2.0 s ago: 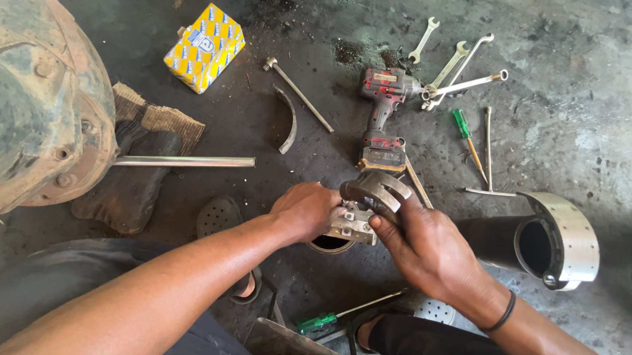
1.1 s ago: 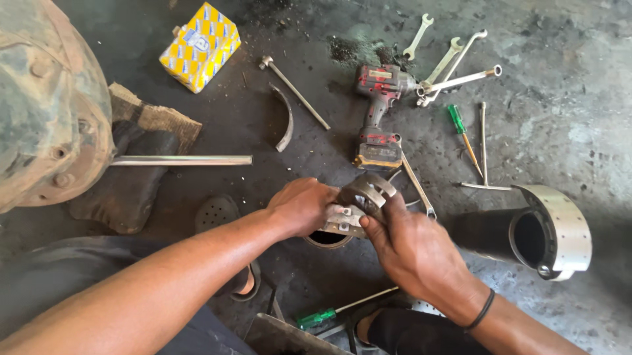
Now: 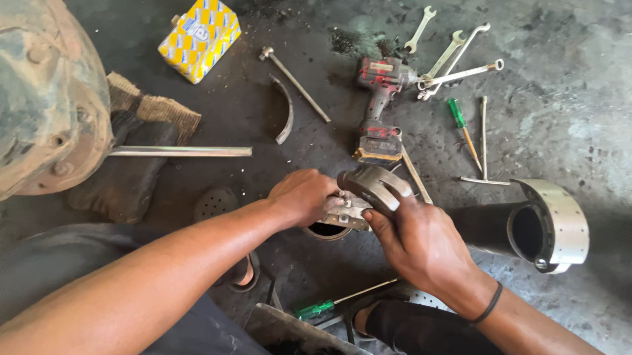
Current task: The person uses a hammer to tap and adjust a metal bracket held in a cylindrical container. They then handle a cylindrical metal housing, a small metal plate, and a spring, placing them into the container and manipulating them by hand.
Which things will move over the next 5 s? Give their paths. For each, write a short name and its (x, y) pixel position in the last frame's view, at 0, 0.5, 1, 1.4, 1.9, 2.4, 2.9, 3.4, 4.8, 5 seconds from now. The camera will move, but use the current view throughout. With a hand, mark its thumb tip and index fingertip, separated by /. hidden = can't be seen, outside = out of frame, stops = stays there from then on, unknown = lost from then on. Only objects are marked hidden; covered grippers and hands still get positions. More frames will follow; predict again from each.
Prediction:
steel claw hammer: (378, 189) (371, 196) (371, 200) (408, 182) (397, 189) (374, 207) (376, 206) (378, 205) (380, 184) (369, 181)
curved metal bracket (brake shoe): (341, 212) (341, 216) (338, 213) (333, 209) (336, 205) (323, 208) (319, 208) (316, 212) stops
small metal punch: hidden hidden hidden (349, 146) hidden hidden hidden (338, 174) (328, 181) hidden
left hand: (342, 203)/(338, 200) (335, 205)/(347, 202) (331, 205)/(346, 202) (345, 160)/(345, 157) (299, 211)/(303, 204) (292, 223)/(297, 215) (303, 210)/(302, 202) (329, 180)/(332, 172) (331, 191)/(342, 186) (331, 191)/(336, 188)
right hand: (373, 217)/(390, 202) (370, 219)/(390, 200) (371, 225)/(392, 205) (398, 199)/(410, 198) (387, 212)/(398, 204) (377, 229)/(389, 215) (375, 223)/(387, 212) (375, 223)/(390, 213) (377, 204)/(392, 199) (369, 207)/(376, 174)

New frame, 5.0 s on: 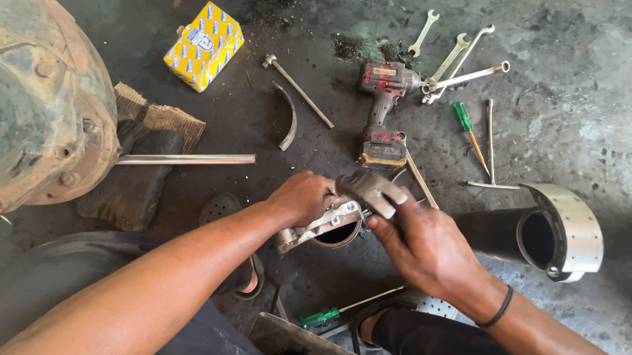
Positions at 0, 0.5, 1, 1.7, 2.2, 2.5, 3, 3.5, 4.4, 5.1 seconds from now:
steel claw hammer: (373, 193) (362, 197) (358, 210) (364, 198) (357, 205) (350, 210) (392, 191) (388, 198) (390, 199) (370, 211)
small metal punch: hidden hidden hidden hidden hidden hidden (339, 191) (345, 175) hidden hidden
left hand: (334, 201)/(339, 197) (337, 205)/(338, 205) (328, 202)/(327, 205) (339, 206)/(336, 202) (334, 208)/(330, 208) (326, 206)/(333, 207) (336, 200)/(351, 194) (348, 193)/(344, 187) (340, 218)/(344, 214) (329, 214)/(339, 216)
right hand: (373, 220)/(380, 186) (362, 221)/(372, 187) (363, 235)/(379, 201) (367, 230)/(378, 188) (364, 230)/(381, 196) (359, 234)/(374, 211) (391, 215)/(407, 209) (383, 214)/(398, 207) (386, 217)/(396, 204) (372, 234)/(386, 224)

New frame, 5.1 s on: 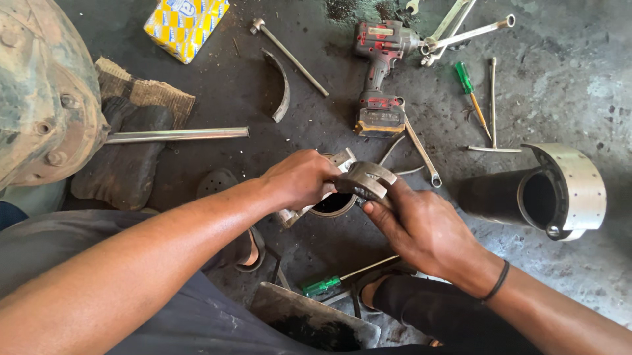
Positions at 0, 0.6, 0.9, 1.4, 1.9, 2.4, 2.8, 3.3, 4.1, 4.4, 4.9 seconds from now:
steel claw hammer: (367, 182) (389, 174) (373, 177) (400, 191) (374, 181) (373, 182) (375, 178) (408, 174) (384, 174) (368, 194) (368, 194)
left hand: (325, 187)/(336, 189) (334, 194)/(339, 189) (330, 196)/(331, 189) (331, 193)/(339, 189) (331, 195)/(337, 191) (335, 195)/(340, 190) (336, 195)/(334, 189) (330, 195)/(334, 190) stops
right hand: (369, 207)/(384, 196) (382, 201)/(381, 176) (370, 205)/(388, 191) (383, 219)/(378, 186) (367, 203)/(390, 193) (374, 206)/(395, 181) (374, 207)/(392, 188) (389, 208)/(390, 177) (376, 212)/(403, 209) (358, 218)/(382, 213) (362, 220)/(385, 209)

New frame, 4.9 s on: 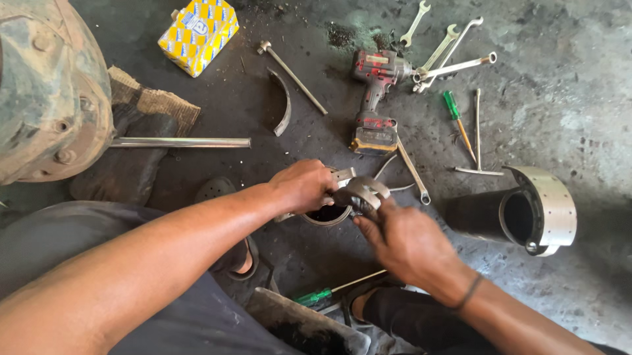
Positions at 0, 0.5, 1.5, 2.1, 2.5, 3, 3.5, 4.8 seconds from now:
steel claw hammer: (364, 198) (375, 182) (450, 194) (400, 186) (389, 193) (402, 201) (389, 210) (384, 209)
curved metal bracket (brake shoe): (318, 193) (319, 202) (326, 192) (319, 196) (315, 190) (325, 190) (329, 185) (323, 193)
small metal punch: hidden hidden hidden hidden (350, 161) hidden hidden (352, 142)
left hand: (327, 201)/(333, 197) (326, 198)/(334, 197) (325, 198)/(337, 195) (334, 201)/(338, 198) (331, 176)/(333, 174) (319, 172)/(333, 168) (306, 202)/(311, 195) (347, 159)/(345, 163)
right hand: (358, 221)/(379, 213) (368, 211)/(389, 210) (412, 212)/(409, 202) (381, 204)/(392, 183) (384, 223)/(402, 209) (382, 213)/(392, 220) (381, 248)/(379, 235) (366, 216)/(373, 223)

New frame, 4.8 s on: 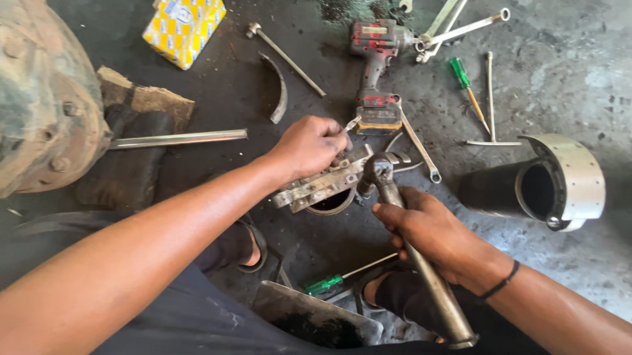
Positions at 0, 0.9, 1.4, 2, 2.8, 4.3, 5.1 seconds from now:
steel claw hammer: (390, 195) (380, 180) (384, 169) (376, 200) (393, 168) (371, 188) (371, 171)
curved metal bracket (brake shoe): (324, 182) (334, 161) (327, 171) (341, 164) (331, 176) (325, 174) (326, 171)
small metal punch: (351, 125) hidden hidden hidden hidden (331, 145) (326, 143)
left hand: (346, 144)/(344, 148) (329, 176)/(338, 165) (330, 181)/(336, 174) (327, 186)/(326, 176) (329, 190)/(340, 182) (320, 155)/(318, 153) (325, 159)/(328, 153)
right hand: (371, 205)/(380, 211) (368, 201)/(372, 205) (374, 200)/(392, 188) (370, 224)/(369, 192) (382, 200)/(393, 181) (375, 209)/(397, 191) (372, 194)/(394, 184)

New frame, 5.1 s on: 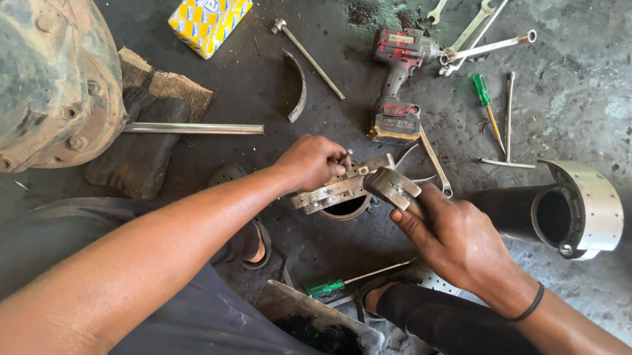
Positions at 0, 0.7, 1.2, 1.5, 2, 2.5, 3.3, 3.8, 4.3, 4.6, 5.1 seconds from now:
steel claw hammer: (393, 190) (424, 149) (454, 140) (396, 172) (423, 153) (409, 164) (403, 170) (432, 173) (396, 185) (509, 163) (459, 190)
curved metal bracket (brake shoe): (343, 184) (352, 187) (353, 183) (344, 188) (359, 182) (357, 183) (356, 185) (357, 182) (354, 179) (360, 176) (360, 180)
small metal punch: (346, 156) (352, 169) (351, 164) (353, 165) (356, 167) (359, 169) hidden hidden hidden (355, 184) hidden
left hand: (344, 172)/(347, 166) (343, 177)/(348, 176) (337, 178)/(347, 175) (327, 182)/(342, 180) (356, 203)/(358, 190) (345, 194)/(350, 189) (349, 196)/(350, 190) (351, 195)/(348, 191) (350, 194)/(354, 187) (348, 193)/(351, 187) (344, 193)/(350, 190)
right hand: (393, 214)/(415, 205) (416, 169)/(418, 167) (426, 172)/(426, 168) (390, 188)/(398, 172) (413, 174)/(411, 173) (400, 186)/(398, 161) (397, 190)/(401, 165) (407, 192)/(421, 171) (397, 199)/(410, 200) (455, 191)/(441, 207) (407, 199)/(418, 211)

